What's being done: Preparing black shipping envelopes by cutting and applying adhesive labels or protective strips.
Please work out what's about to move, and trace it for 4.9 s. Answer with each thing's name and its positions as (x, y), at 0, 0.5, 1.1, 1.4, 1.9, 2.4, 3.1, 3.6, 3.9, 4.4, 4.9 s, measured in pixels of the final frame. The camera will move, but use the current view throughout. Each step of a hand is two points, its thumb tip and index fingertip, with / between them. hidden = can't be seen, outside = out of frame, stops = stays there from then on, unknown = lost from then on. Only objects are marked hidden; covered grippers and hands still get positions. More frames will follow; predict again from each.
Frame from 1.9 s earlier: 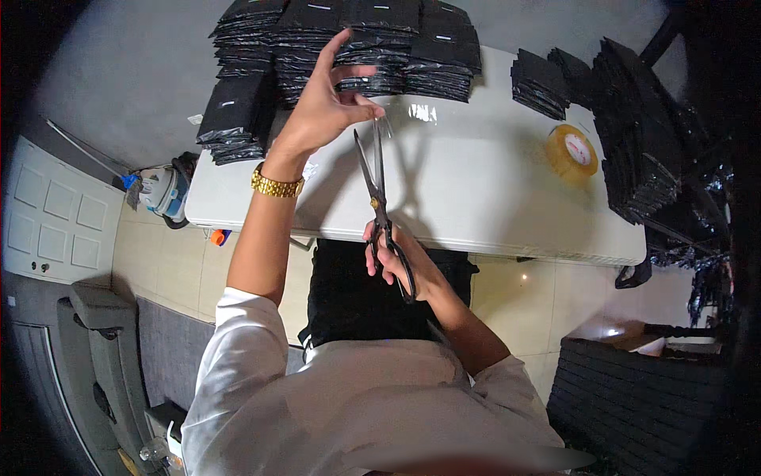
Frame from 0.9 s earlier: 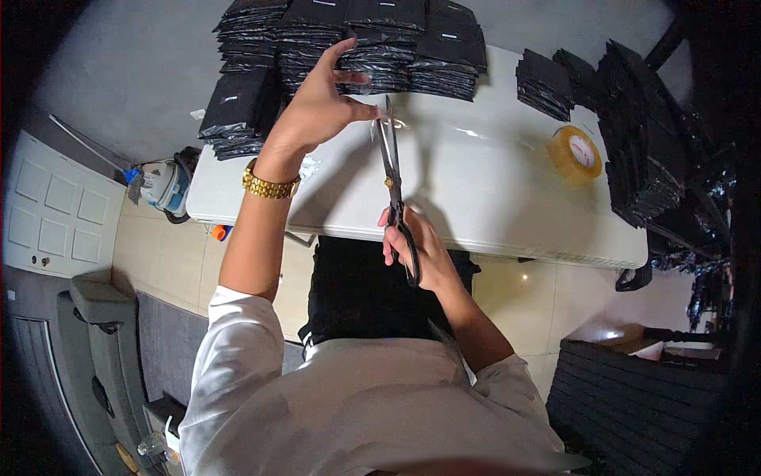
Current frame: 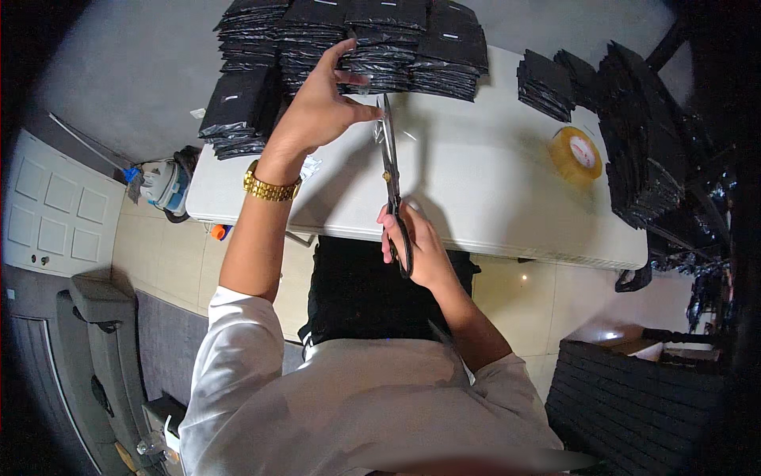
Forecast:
black-handled scissors: (391, 181) (392, 178) (393, 177) (391, 178) (390, 179) (381, 190) (410, 196) (406, 184) (405, 182) (408, 175) (399, 150)
left hand: (373, 111)/(354, 45) (370, 112)/(351, 46) (394, 99)/(396, 26) (393, 106)/(414, 35) (394, 109)/(425, 37) (400, 101)/(418, 25) (396, 100)/(411, 28) (395, 100)/(404, 30) (396, 98)/(400, 30) (397, 90)/(392, 23) (361, 81)/(347, 21)
right hand: (381, 216)/(380, 221) (385, 211)/(383, 223) (386, 213)/(383, 222) (383, 211)/(382, 222) (380, 213)/(389, 226) (371, 228)/(394, 239) (398, 234)/(403, 238) (395, 220)/(396, 227) (396, 218)/(395, 226) (401, 208)/(401, 225) (390, 191)/(426, 191)

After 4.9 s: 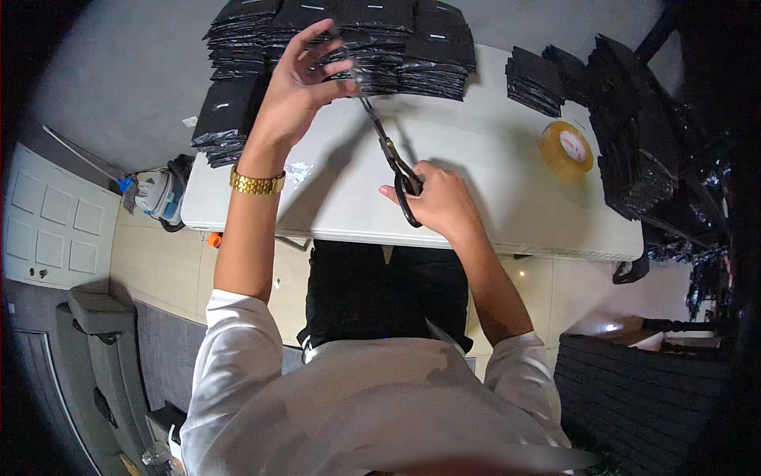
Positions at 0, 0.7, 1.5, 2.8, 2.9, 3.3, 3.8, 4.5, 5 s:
left hand: (349, 86)/(335, 27) (359, 118)/(343, 55) (475, 235)/(496, 168) (508, 237)/(537, 205) (504, 238)/(540, 205) (514, 230)/(550, 196) (494, 248)/(513, 185) (477, 256)/(508, 214) (476, 256)/(510, 220)
right hand: (382, 193)/(419, 193) (419, 192)/(432, 180) (474, 259)/(478, 251) (495, 250)/(502, 261) (494, 249)/(502, 261) (492, 248)/(498, 265) (496, 252)/(506, 242) (485, 255)/(487, 252) (484, 248)/(487, 248)

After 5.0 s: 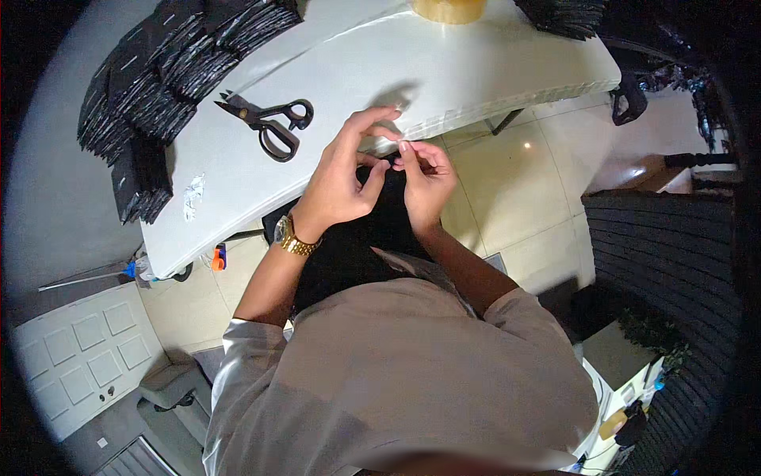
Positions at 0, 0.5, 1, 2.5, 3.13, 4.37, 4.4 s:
left hand: (380, 163)/(387, 105) (379, 162)/(399, 112) (371, 149)/(404, 112) (350, 147)/(328, 102) (381, 148)/(368, 109) (336, 144)/(345, 123) (333, 145)/(344, 125)
right hand: (404, 146)/(409, 144) (403, 146)/(423, 157) (404, 146)/(423, 156) (381, 157)/(382, 152) (393, 158)/(392, 155) (386, 169)/(393, 157) (382, 171)/(390, 154)

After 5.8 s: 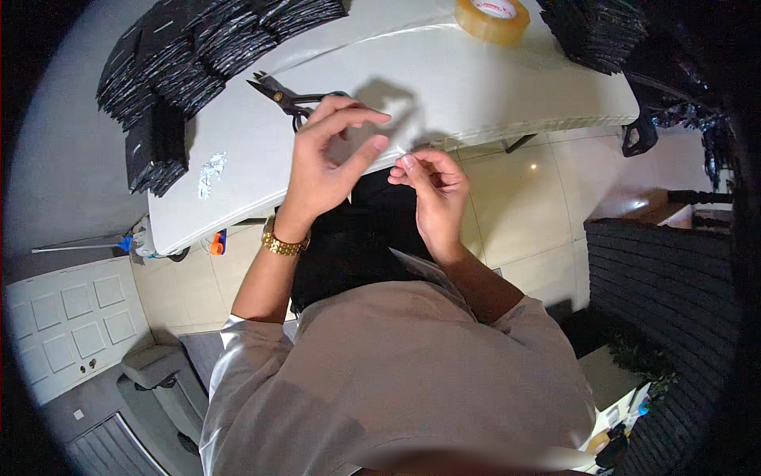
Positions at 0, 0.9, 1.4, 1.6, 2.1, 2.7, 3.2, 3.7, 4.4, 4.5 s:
left hand: (378, 139)/(378, 114) (400, 153)/(395, 145) (397, 153)/(393, 144) (390, 145)/(394, 130) (251, 91)/(252, 87) (251, 79)/(254, 89) (287, 78)/(271, 95) (286, 84)/(272, 94) (260, 63)/(261, 62) (254, 64)/(256, 62)
right hand: (407, 160)/(407, 155) (408, 161)/(405, 160) (408, 160)/(406, 160) (412, 162)/(410, 164) (319, 116)/(328, 105) (285, 78)/(280, 67) (286, 63)/(286, 58) (288, 57)/(290, 50) (393, 33)/outside (461, 24)/outside

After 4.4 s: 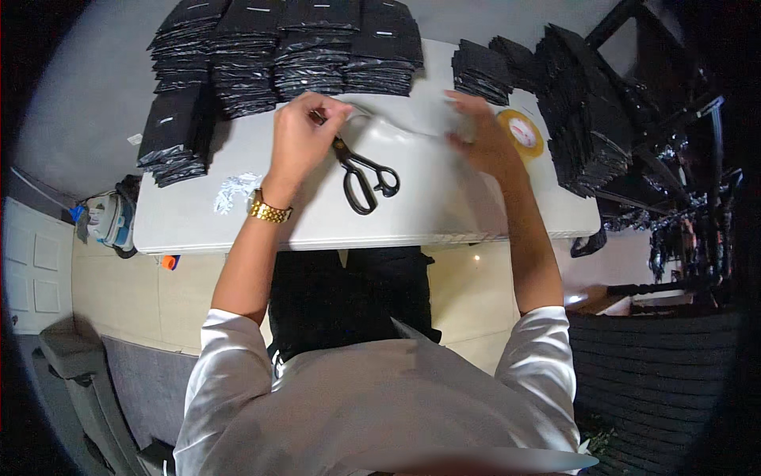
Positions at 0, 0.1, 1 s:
left hand: (343, 110)/(342, 109) (338, 107)/(337, 106) (406, 184)/(391, 188)
right hand: (448, 134)/(449, 98) (494, 141)/(496, 111) (490, 127)/(493, 114)

